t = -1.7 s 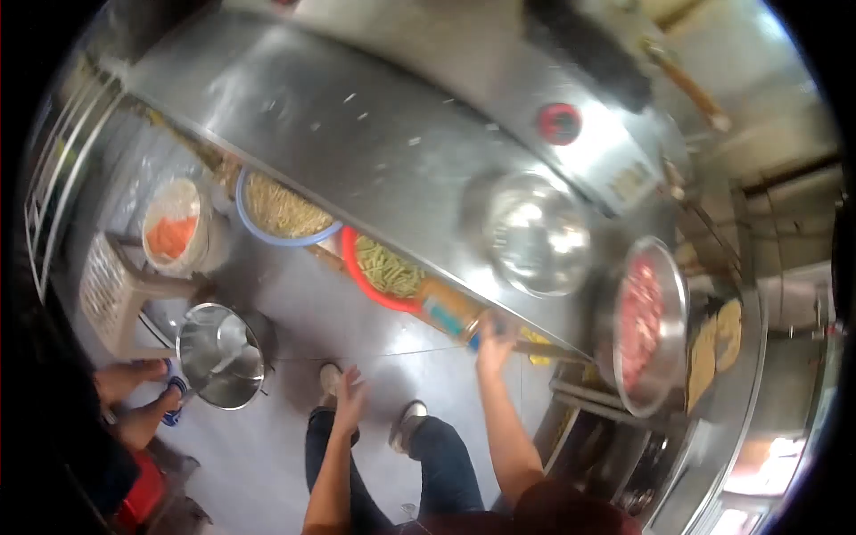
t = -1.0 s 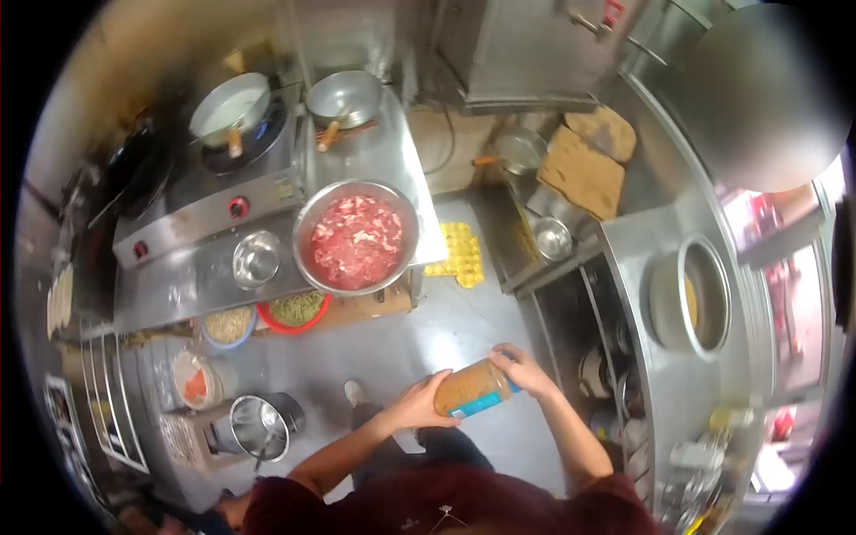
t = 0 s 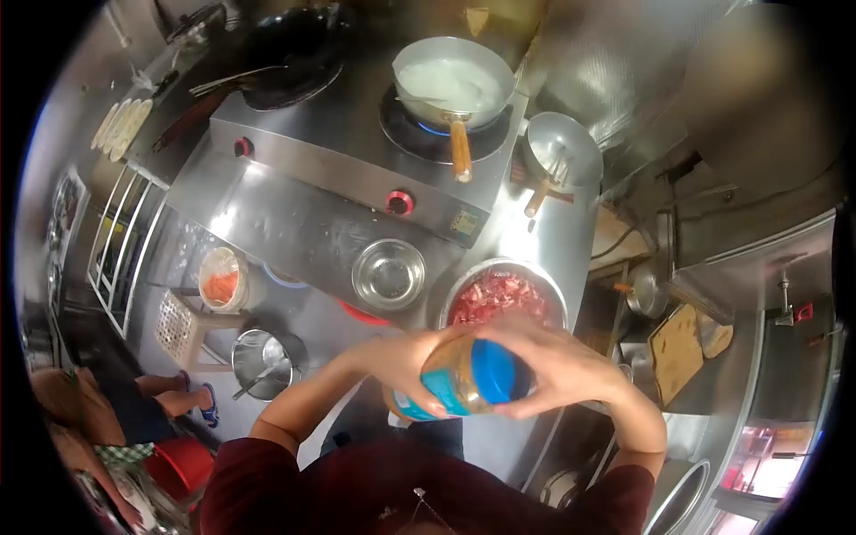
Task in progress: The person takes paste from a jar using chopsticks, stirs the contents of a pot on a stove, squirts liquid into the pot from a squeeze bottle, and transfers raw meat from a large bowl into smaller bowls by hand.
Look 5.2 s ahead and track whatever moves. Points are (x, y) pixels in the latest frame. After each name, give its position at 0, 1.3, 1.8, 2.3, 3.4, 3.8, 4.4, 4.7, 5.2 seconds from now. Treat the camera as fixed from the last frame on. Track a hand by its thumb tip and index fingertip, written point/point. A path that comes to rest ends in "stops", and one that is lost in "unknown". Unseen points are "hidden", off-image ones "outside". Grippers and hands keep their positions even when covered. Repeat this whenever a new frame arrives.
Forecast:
paste jar with blue label: (439, 381) (285, 254) (236, 205) (227, 190) (279, 170) (304, 171) (372, 75) (363, 69) (346, 55)
blue jar lid: (500, 370) (551, 246) stops
long wooden chopsticks: hidden hidden hidden hidden (551, 134) (559, 161) (552, 77) (392, 60) (400, 81)
steel ladle: hidden (425, 102) (445, 103) (433, 113) (389, 68) stops
left hand: (436, 422)/(490, 350) (219, 279)/(273, 234) (186, 219)/(245, 187) (176, 199)/(238, 172) (246, 182)/(262, 159) (298, 193)/(278, 162) (375, 100)/(342, 40) (364, 83)/(335, 38) (343, 63)/(313, 30)
right hand: (507, 418)/(481, 340) (407, 114)/(416, 110) (414, 92)/(420, 95) (390, 124)/(381, 129) (574, 154)/(573, 145) (561, 172)/(553, 168) (623, 105)/(618, 100) (400, 71)/(407, 57) (370, 54)/(380, 54)

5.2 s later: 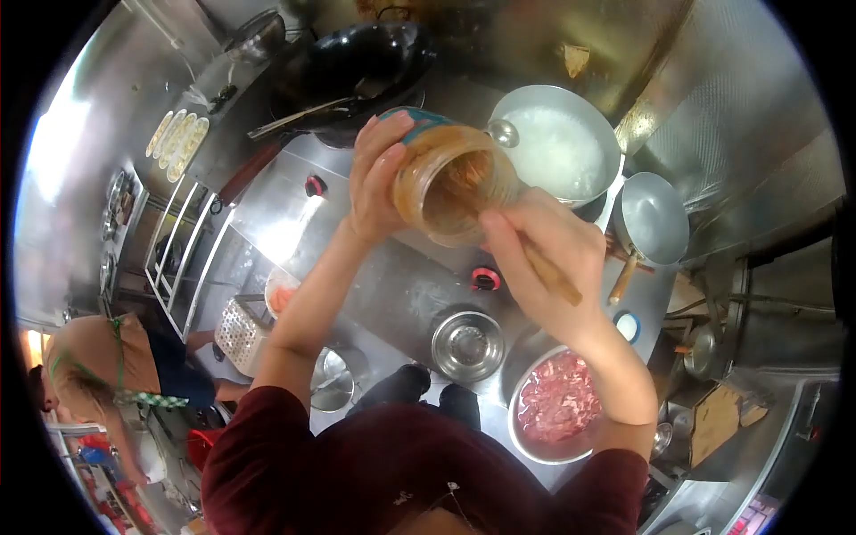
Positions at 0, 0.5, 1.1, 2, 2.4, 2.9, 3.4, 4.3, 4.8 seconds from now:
paste jar with blue label: (449, 179) (456, 196) (390, 195) (399, 186) (397, 192) (402, 193) (385, 161) (381, 248) (377, 256)
long wooden chopsticks: (524, 249) (528, 257) (489, 258) (475, 252) (449, 254) (483, 258) (549, 223) (572, 144) (583, 141)
left hand: (444, 177)/(403, 147) (447, 187)/(409, 166) (351, 181)/(318, 163) (362, 175)/(323, 167) (340, 177)/(313, 154) (349, 182)/(325, 163) (423, 195)/(327, 143) (404, 283)/(351, 235) (395, 277)/(350, 245)
right hand: (493, 223)/(507, 229) (514, 212)/(523, 239) (519, 244)/(502, 253) (498, 226)/(471, 235) (461, 240)/(459, 246) (515, 237)/(495, 246) (675, 243)/(641, 245) (583, 144)/(584, 148) (589, 141)/(591, 145)

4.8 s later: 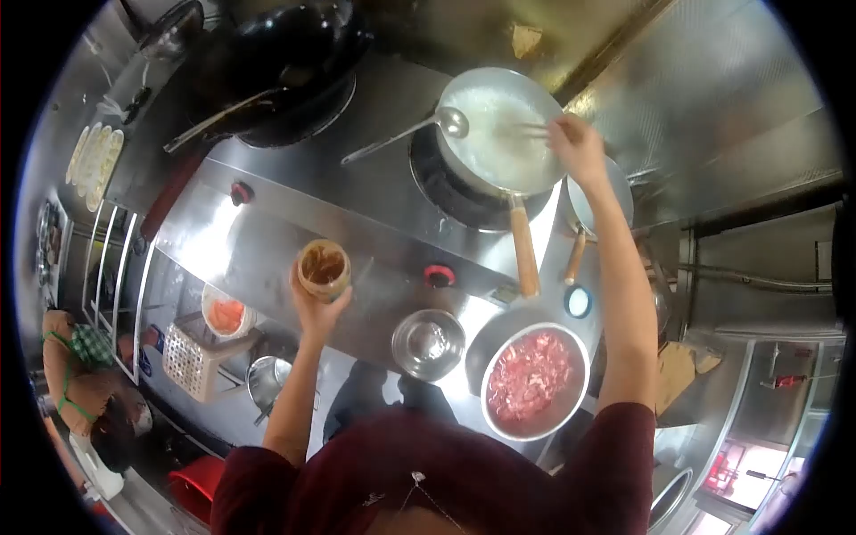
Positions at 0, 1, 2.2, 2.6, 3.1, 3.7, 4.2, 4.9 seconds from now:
paste jar with blue label: (324, 269) (315, 274) (341, 209) (393, 194) (378, 209) (384, 226) (383, 230) (369, 232)
long wooden chopsticks: (542, 131) (540, 126) (621, 223) (546, 306) (453, 280) (478, 300) (467, 329) (501, 332)
left hand: (346, 289)/(292, 262) (343, 292)/(291, 265) (371, 221)/(307, 173) (385, 199)/(330, 148) (386, 206)/(319, 163) (374, 211)/(317, 175) (376, 217)/(323, 192) (306, 212)/(297, 168)
right hand: (551, 133)/(552, 136) (549, 131)/(550, 135) (650, 246)/(645, 245) (598, 348)/(617, 335) (424, 275)/(440, 269) (461, 297)/(468, 299) (443, 309)/(463, 315) (526, 329)/(531, 332)

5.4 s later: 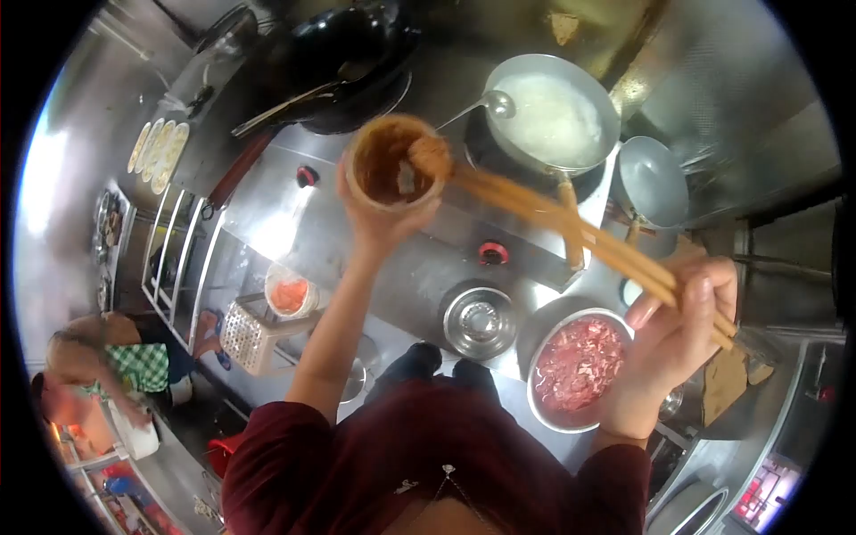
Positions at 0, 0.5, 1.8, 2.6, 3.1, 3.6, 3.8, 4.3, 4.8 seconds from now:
paste jar with blue label: (396, 165) (385, 267) (375, 267) (375, 267) (377, 283) (384, 282) (381, 280) (502, 400) outside
blue jar lid: (630, 290) (630, 290) (637, 285) (332, 256) (323, 264) (342, 272) (340, 271) (473, 506) hidden
long wooden chopsticks: (582, 238) (590, 131) (648, 153) (597, 132) (583, 117) (534, 187) (530, 224) (502, 514) outside
left hand: (424, 205)/(370, 160) (406, 288)/(361, 261) (636, 304)/(641, 291) (369, 268)/(336, 239) (374, 284)/(343, 242) (379, 292)/(366, 240) (375, 290)/(364, 236) (459, 497)/(511, 402) outside
right hand: (704, 278)/(690, 276) (593, 130)/(592, 129) (663, 149)/(658, 148) (590, 121)/(591, 124) (594, 118)/(596, 118) (536, 219)/(538, 208) (552, 287)/(554, 271) (548, 498)/(568, 441) outside

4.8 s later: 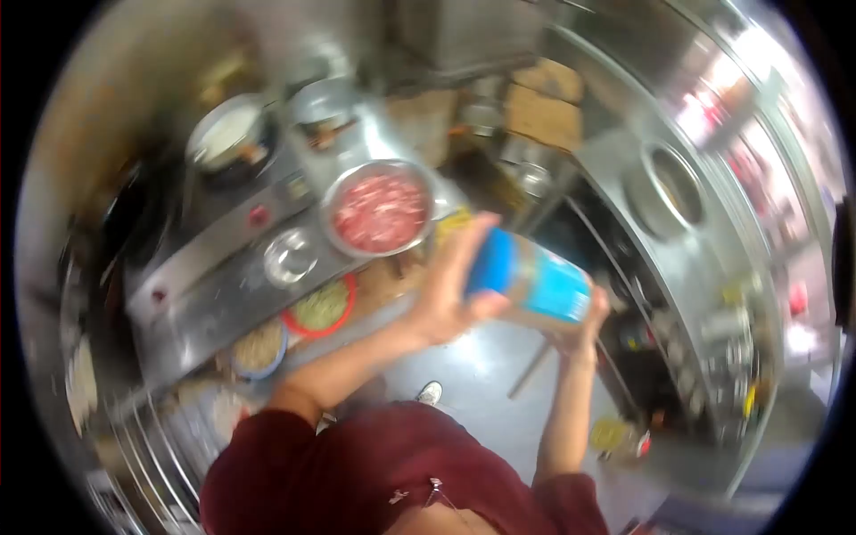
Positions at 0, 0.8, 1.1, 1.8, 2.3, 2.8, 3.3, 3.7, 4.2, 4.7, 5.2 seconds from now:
paste jar with blue label: (538, 282) (466, 316) (513, 313) hidden hidden hidden hidden hidden hidden hidden hidden
blue jar lid: (491, 265) (409, 298) (461, 311) hidden hidden hidden hidden hidden hidden hidden hidden
long wooden chopsticks: (532, 368) (524, 378) (521, 381) hidden hidden (348, 84) (286, 83) (215, 114) (219, 109) (212, 125) (222, 116)
left hand: (503, 306)/(483, 222) (413, 290)/(417, 280) (473, 335)/(461, 282) (345, 279)/(333, 276) (332, 282)/(325, 283) (261, 216)/(250, 222) (251, 228)/(252, 235) (214, 243)/(220, 246) (197, 243)/(202, 245) (193, 246)/(197, 249) (251, 159)/(269, 163)
right hand: (599, 287)/(560, 268) (507, 355)/(494, 315) (549, 299)/(509, 307) (486, 373)/(489, 376) (531, 283)/(526, 291) (380, 55)/(372, 63) (306, 63)/(305, 65) (225, 108)/(221, 110) (224, 103)/(222, 104) (216, 112)/(217, 114) (221, 110)/(224, 111)

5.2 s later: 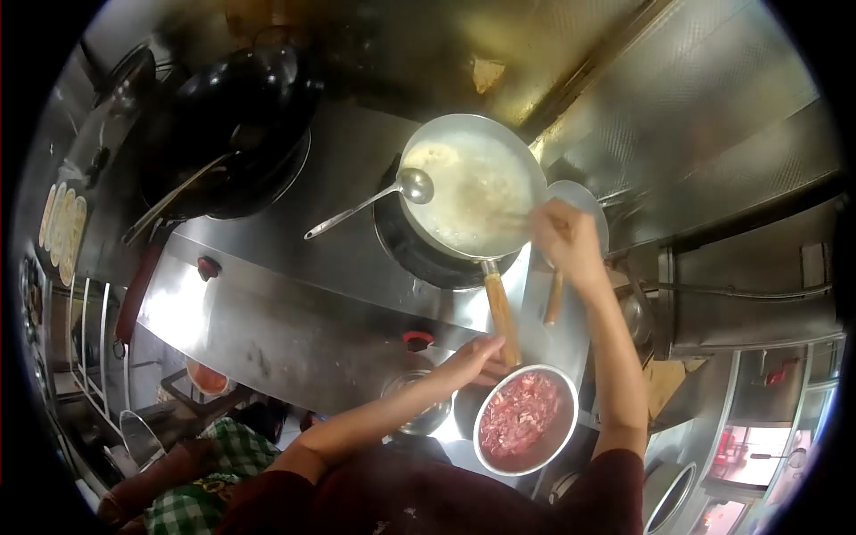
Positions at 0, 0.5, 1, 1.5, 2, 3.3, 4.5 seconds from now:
long wooden chopsticks: (520, 219) (524, 205) (499, 206) (509, 241) (523, 244) (485, 236) (520, 206)
left hand: (498, 337)/(504, 342) (521, 318)/(519, 325) (517, 318)/(518, 328) (518, 322)/(519, 328) (504, 336)/(512, 337) (489, 353)/(498, 361) (398, 377)/(406, 377)
right hand: (530, 213)/(528, 212) (538, 219)/(534, 216) (525, 214)/(519, 210) (525, 232)/(523, 226) (527, 227)/(527, 224) (509, 220)/(506, 220) (535, 179)/(536, 187)

